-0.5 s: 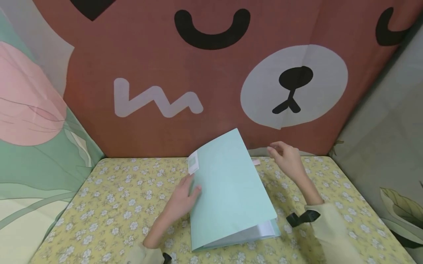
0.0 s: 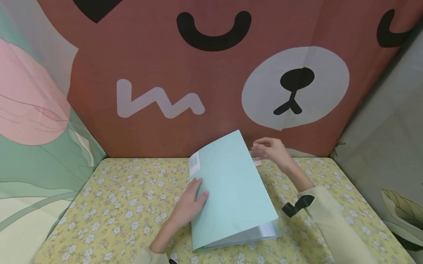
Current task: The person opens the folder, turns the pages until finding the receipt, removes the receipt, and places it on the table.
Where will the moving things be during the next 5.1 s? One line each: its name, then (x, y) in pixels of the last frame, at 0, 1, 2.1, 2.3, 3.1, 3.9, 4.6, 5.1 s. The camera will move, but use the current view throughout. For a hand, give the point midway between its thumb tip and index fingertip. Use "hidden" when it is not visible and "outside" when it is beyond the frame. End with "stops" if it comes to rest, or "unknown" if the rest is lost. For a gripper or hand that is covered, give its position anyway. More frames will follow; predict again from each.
mint green folder: (230, 193) (229, 192) (212, 196) (202, 198) (188, 200) stops
left hand: (205, 185) (207, 187) (207, 175) (202, 171) (160, 169) (112, 186) (144, 197) (170, 201)
right hand: (256, 145) (244, 143) (212, 143) (204, 146) (182, 158) (231, 151) (249, 161) (248, 167)

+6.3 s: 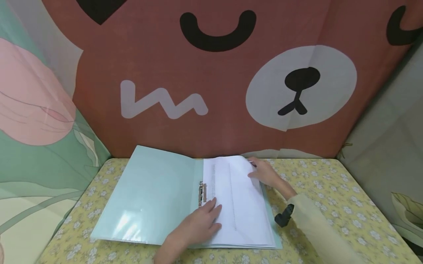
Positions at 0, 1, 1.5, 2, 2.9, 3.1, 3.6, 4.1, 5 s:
white sheet with a narrow text strip: (235, 199) (236, 197) (231, 193) (216, 189) (195, 193) (188, 194) (180, 196) stops
left hand: (222, 216) (224, 215) (225, 203) (215, 185) (182, 185) (170, 185) (155, 191) (153, 197) (181, 204)
right hand: (249, 167) (252, 161) (242, 153) (226, 147) (208, 153) (216, 153) (237, 155) (257, 160) (256, 166)

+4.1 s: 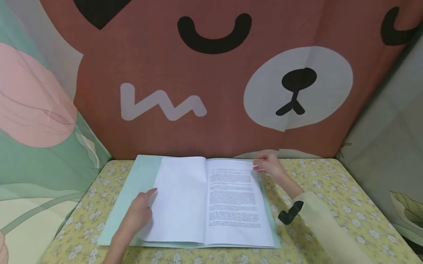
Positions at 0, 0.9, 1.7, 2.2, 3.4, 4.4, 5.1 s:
white sheet with dense paragraphs: (235, 202) (235, 202) (235, 202) (235, 201) (236, 197) (223, 192) (204, 189)
left hand: (153, 198) (180, 204) (182, 207) unknown
right hand: (256, 160) (255, 166) (250, 168) (250, 168) (256, 159) (240, 152) (221, 147)

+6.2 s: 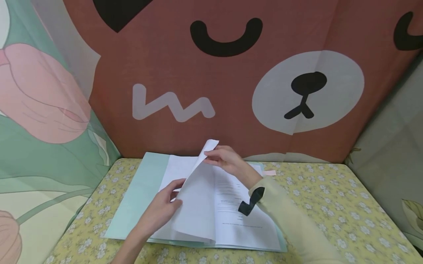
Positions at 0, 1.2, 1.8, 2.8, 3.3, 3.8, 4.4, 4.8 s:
white sheet with dense paragraphs: (198, 195) (188, 196) (187, 199) (189, 202) (186, 199) stops
left hand: (187, 190) (163, 195) (163, 206) (178, 216) (181, 218) unknown
right hand: (208, 151) (258, 153) (266, 163) (259, 170) (258, 171) (255, 171) (260, 160) (257, 159)

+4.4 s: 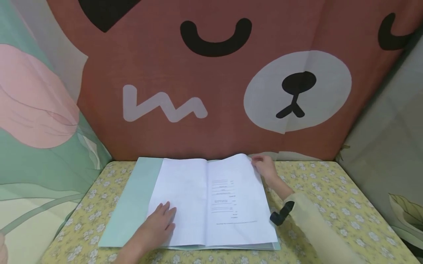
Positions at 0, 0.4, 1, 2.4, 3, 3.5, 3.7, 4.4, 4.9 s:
white sheet with short text lines: (238, 199) (238, 199) (233, 195) (203, 193) (191, 195) (187, 200) (186, 200) (180, 199) (179, 201)
left hand: (177, 217) (185, 219) (189, 216) (186, 186) (175, 182) (174, 194) (170, 195) (159, 198) (161, 205)
right hand: (254, 160) (250, 158) (242, 154) (217, 146) (199, 150) (189, 156) (189, 156) (224, 150) (244, 156)

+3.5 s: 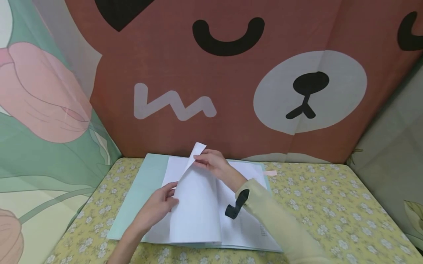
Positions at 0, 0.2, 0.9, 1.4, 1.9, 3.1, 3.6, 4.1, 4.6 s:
white sheet with a narrow text strip: (243, 220) (243, 220) (243, 220) (243, 220) (243, 220) (243, 220) (255, 201) (253, 199) (257, 196)
left hand: (182, 192) (178, 193) (167, 195) (168, 202) (167, 208) (176, 213) (183, 214) stops
right hand: (197, 155) (197, 154) (232, 150) (252, 156) (263, 166) (259, 172) (258, 172) (256, 174) (257, 164)

